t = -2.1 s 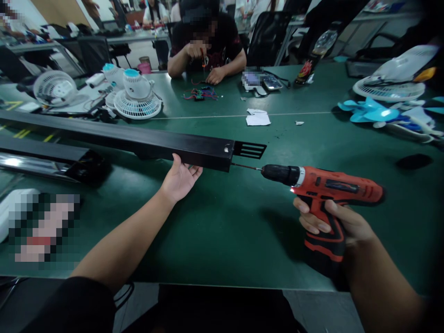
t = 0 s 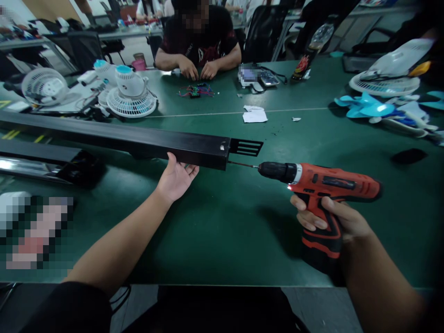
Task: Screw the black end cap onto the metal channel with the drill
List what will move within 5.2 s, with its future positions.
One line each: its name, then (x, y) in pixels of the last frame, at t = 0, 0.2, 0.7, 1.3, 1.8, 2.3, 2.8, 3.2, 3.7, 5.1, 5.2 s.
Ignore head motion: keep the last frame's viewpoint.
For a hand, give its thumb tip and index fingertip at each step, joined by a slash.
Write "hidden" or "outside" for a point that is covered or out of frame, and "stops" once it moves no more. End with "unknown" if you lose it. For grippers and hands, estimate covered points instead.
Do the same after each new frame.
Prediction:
red and black cordless drill: (322, 189) (322, 188) (322, 189) (322, 189) (322, 189) (322, 189) (326, 189) (340, 184) (338, 184) (320, 186) (321, 187)
right hand: (319, 199)/(301, 198) (319, 199)/(301, 197) (319, 199)/(302, 200) (320, 199)/(301, 199) (322, 198)/(300, 197) (319, 197)/(300, 197) (329, 198)/(303, 189) (352, 190)/(318, 173) (344, 193)/(310, 179) (312, 197)/(299, 198) (313, 198)/(299, 198)

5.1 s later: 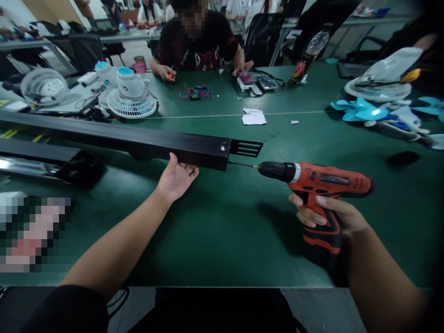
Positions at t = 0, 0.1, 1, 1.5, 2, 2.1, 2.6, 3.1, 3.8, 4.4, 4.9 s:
right hand: (312, 198)/(298, 199) (312, 198)/(298, 199) (311, 196)/(296, 187) (310, 196)/(297, 189) (311, 195)/(296, 188) (310, 195)/(297, 190) (310, 195)/(298, 191) (311, 195)/(298, 193) (311, 196)/(298, 194) (311, 196)/(300, 199) (310, 195)/(300, 193)

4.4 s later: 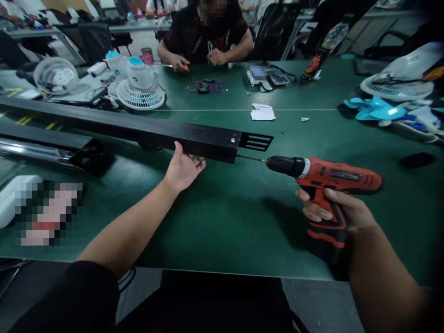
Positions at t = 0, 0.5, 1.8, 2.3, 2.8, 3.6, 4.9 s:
left hand: (174, 134)/(193, 146) (174, 135)/(193, 146) (176, 137)/(194, 136) (175, 137)/(191, 134) (178, 139)/(192, 135) stops

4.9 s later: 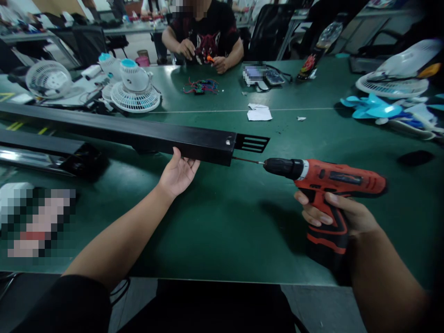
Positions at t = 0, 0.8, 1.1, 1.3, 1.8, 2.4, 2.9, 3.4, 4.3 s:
right hand: (318, 195)/(304, 191) (320, 195)/(306, 194) (319, 194)/(305, 192) (320, 195)/(306, 192) (322, 196)/(307, 197) (326, 195)/(302, 191) (333, 191)/(302, 190) (321, 197)/(304, 191) (322, 197)/(299, 193)

